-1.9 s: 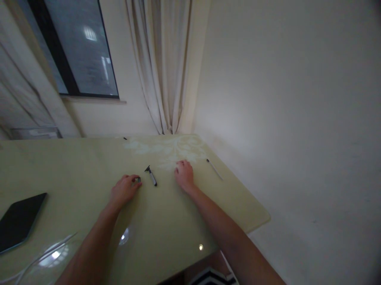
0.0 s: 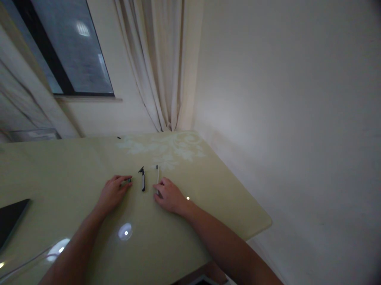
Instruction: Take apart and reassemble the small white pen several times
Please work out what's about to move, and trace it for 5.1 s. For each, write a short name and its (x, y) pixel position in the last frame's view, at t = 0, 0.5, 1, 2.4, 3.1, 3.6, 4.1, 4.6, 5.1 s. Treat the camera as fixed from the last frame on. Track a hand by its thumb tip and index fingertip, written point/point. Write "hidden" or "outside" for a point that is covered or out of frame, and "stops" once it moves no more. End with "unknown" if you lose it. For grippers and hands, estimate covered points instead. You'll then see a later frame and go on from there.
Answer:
black and silver razor handle: (143, 180) (143, 180) (143, 180) (158, 184) (204, 162) (196, 165) (182, 174) (178, 176) (171, 179)
razor blade cartridge: (129, 180) (129, 181) (128, 180) (128, 180) (128, 180) (131, 179) (132, 178) (136, 180) (158, 182)
razor blade cartridge: (141, 169) (141, 169) (141, 169) (153, 183) (191, 168) stops
left hand: (129, 182)/(131, 178) (127, 183)/(131, 180) (149, 184)/(141, 192) (153, 186)/(155, 178) (193, 172)/(190, 170) (144, 179)/(141, 173) (130, 181)/(129, 176) (133, 180)/(136, 181) (151, 188)/(157, 183)
right hand: (154, 196)/(153, 190) (155, 193)/(154, 184) (153, 193)/(153, 184) (160, 182)/(162, 192) (210, 150)/(203, 157) (199, 152)/(193, 159) (180, 161)/(176, 171) (175, 164)/(172, 175) (163, 180)/(160, 182)

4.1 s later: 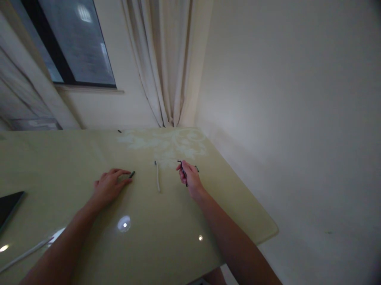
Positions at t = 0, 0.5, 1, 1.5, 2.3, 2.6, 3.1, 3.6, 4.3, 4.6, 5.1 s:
black and silver razor handle: (183, 173) (179, 175) (172, 178) (173, 177) (172, 178) (168, 174) (163, 180) (162, 181) (164, 183) (164, 182) (167, 181)
razor blade cartridge: (132, 174) (136, 176) (160, 183) (158, 184) (160, 183) (157, 180) stops
left hand: (129, 176)/(129, 171) (133, 176)/(136, 177) (151, 186)/(158, 181) (160, 188)/(160, 177) (162, 189)/(162, 176) (160, 184)/(159, 173) (157, 185)/(159, 173) (157, 185)/(159, 174) stops
right hand: (182, 159)/(178, 169) (177, 162)/(173, 173) (164, 179)/(161, 180) (160, 184)/(162, 180) (160, 181)/(162, 183) (167, 173)/(161, 181) (163, 179)/(162, 193) (162, 182)/(165, 193) (162, 185)/(163, 193) (162, 183)/(165, 194) (162, 182)/(166, 192)

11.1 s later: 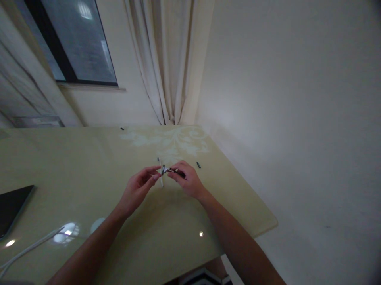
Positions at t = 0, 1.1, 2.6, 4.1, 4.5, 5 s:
black and silver razor handle: (175, 171) hidden (206, 167) stops
white toothbrush: (161, 170) (201, 155) (171, 174) (163, 182) (167, 177) (166, 177)
razor blade cartridge: (163, 169) hidden (201, 158) stops
razor blade cartridge: (199, 165) (189, 166) (161, 183) (152, 178) stops
left hand: (160, 176)/(161, 169) (185, 168)/(183, 172) (165, 189)/(160, 182) (156, 181)/(152, 170) stops
right hand: (170, 171)/(169, 171) (189, 152)/(187, 161) (162, 181)/(166, 185) (168, 181)/(172, 191) (168, 179)/(174, 189) (168, 179)/(175, 189)

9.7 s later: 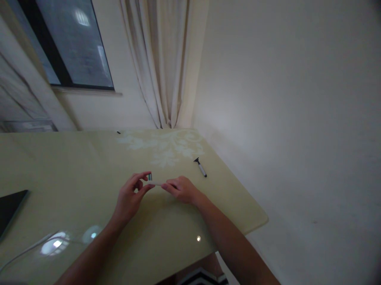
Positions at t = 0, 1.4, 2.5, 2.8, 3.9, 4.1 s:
white toothbrush: (163, 184) (166, 180) (165, 180) (165, 182) (167, 176) (165, 179)

